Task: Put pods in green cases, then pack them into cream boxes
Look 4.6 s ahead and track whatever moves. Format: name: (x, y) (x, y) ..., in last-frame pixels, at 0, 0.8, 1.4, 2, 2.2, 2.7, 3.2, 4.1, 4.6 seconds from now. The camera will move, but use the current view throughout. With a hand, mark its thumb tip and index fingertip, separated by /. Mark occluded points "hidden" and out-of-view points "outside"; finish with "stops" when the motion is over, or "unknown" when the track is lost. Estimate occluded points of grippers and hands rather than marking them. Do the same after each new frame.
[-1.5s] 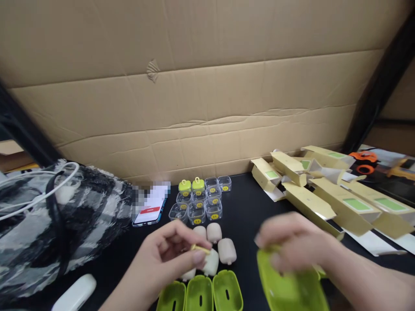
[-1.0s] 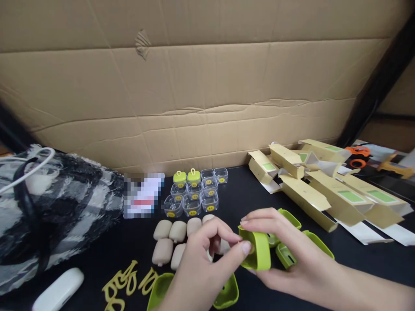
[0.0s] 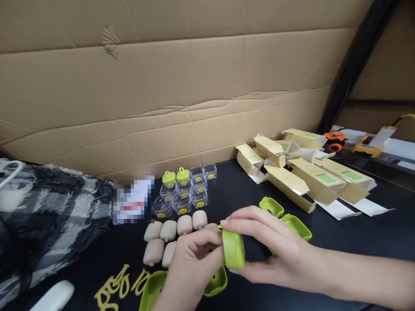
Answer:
green case lid: (233, 248) (232, 249) (232, 245) (234, 248) (236, 254) (234, 239) (228, 232) (191, 218) (196, 216)
yellow hanging loop: hidden hidden hidden hidden (245, 251) (243, 237) (241, 233) (207, 207) (208, 223)
left hand: (246, 248)/(241, 252) (243, 245)/(242, 242) (240, 242)/(240, 231) (245, 251)/(241, 232) (247, 255)/(243, 241) (231, 234)/(234, 224) (234, 253)/(235, 265) (212, 231)/(199, 202) (203, 217)/(201, 191)
right hand: (237, 262)/(222, 231) (238, 268)/(224, 235) (239, 262)/(225, 229) (239, 269)/(226, 234) (239, 276)/(227, 240) (242, 265)/(236, 230) (242, 233)/(238, 234) (240, 220)/(231, 227) (214, 246)/(217, 235)

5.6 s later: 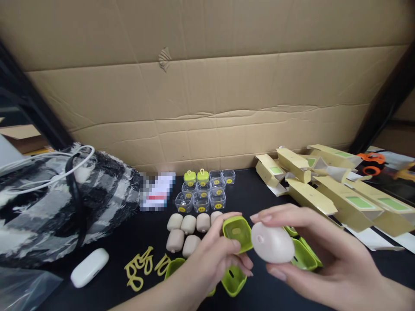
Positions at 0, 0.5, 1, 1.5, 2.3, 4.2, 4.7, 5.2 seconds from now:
green case lid: (238, 234) (233, 243) (243, 270) (247, 282) (246, 255) (215, 174) stops
pale pink pod: (273, 243) (251, 262) (259, 269) (260, 282) (251, 275) (214, 182) hidden hidden
yellow hanging loop: (237, 233) hidden hidden hidden hidden (215, 169) stops
left hand: (245, 239)/(244, 224) (238, 247)/(251, 247) (246, 260)/(247, 263) (250, 262)/(255, 273) (282, 307)/(262, 260) unknown
right hand: (269, 261)/(262, 225) (258, 270)/(237, 250) (248, 284)/(237, 255) (255, 283)/(236, 270) (263, 297)/(263, 291) (212, 176)/(209, 174) (222, 175)/(220, 172) (246, 302)/(232, 254)

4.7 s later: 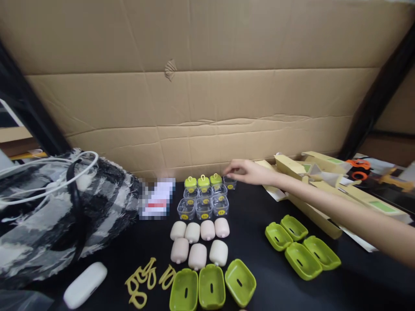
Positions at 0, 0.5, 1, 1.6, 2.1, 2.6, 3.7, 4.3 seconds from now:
green case lid: (241, 282) (241, 282) (252, 281) (260, 258) (259, 262) (260, 268) (259, 278) (268, 280)
yellow hanging loop: hidden hidden hidden (239, 234) (257, 259) (258, 265) (250, 272) hidden
right hand: (226, 181)/(222, 178) outside/(240, 261) (268, 297)/(254, 273) (276, 278)/(262, 244) (266, 279)/(267, 249) (267, 285)/(261, 255) (266, 303)/(256, 260) (268, 303)/(265, 264)

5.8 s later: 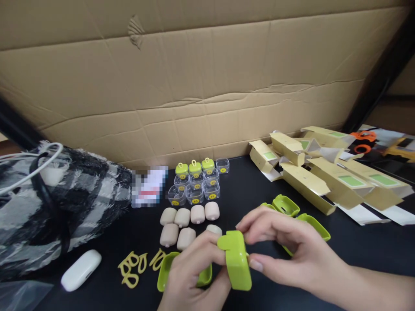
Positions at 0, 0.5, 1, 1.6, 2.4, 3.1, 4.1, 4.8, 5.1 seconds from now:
green case lid: (237, 260) (254, 262) (250, 282) (241, 290) (263, 295) (236, 278) (241, 289) (236, 285) (237, 269)
off-white pod: (214, 231) (214, 231) (214, 231) (214, 231) (211, 239) (249, 280) (247, 286) (252, 298) (237, 278)
yellow hanging loop: (248, 257) (255, 259) (262, 261) (265, 274) (263, 292) hidden hidden hidden hidden
left hand: (233, 260)/(241, 281) (236, 270)/(251, 263) outside/(245, 257) outside/(243, 262) outside/(264, 261) (231, 259)/(255, 270) (234, 269)/(240, 278) (241, 287)/(248, 272) (247, 279)/(250, 261)
right hand: (250, 261)/(250, 251) (260, 261)/(264, 261) (265, 267)/(265, 259) (257, 275)/(275, 285) (222, 242)/(208, 238) (262, 289)/(243, 269) (256, 298)/(228, 279) (247, 308)/(232, 291) (259, 299)/(240, 268)

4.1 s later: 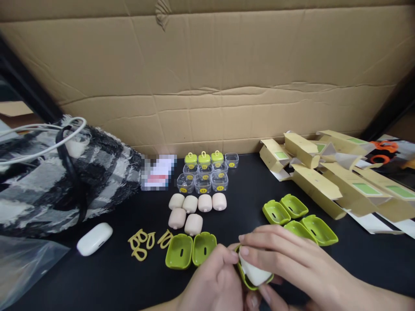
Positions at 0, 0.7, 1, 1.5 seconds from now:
green case lid: (247, 273) (244, 268) (246, 254) (242, 259)
off-white pod: (257, 270) (261, 281) (248, 261) (247, 270)
left hand: (242, 254)/(246, 264) (250, 270)/(256, 259) (259, 263)/(257, 250) (278, 281)/(259, 268)
right hand: (263, 282)/(238, 261) (254, 289)/(240, 273) (266, 284)/(252, 252) (263, 279)/(261, 284)

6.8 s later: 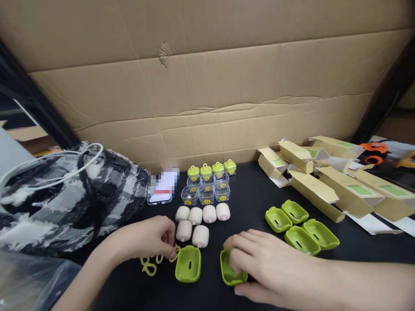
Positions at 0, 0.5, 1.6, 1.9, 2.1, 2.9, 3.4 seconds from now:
green case lid: (232, 266) (260, 241) (253, 250) (255, 255) (255, 255) (250, 253) (252, 252)
yellow hanging loop: (174, 254) (213, 207) (236, 240) (243, 249) (242, 250) hidden hidden
left hand: (173, 254)/(170, 257) (214, 213)/(208, 200) (259, 253)/(250, 263) (258, 251)/(244, 266) (253, 251)/(242, 268) (260, 252)/(259, 260) (264, 255)/(266, 262)
right hand: (238, 298)/(237, 276) (264, 262)/(250, 227) (253, 273)/(247, 236) (253, 279)/(251, 246) (253, 284)/(251, 246) (254, 273)/(242, 243) (256, 274)/(246, 245)

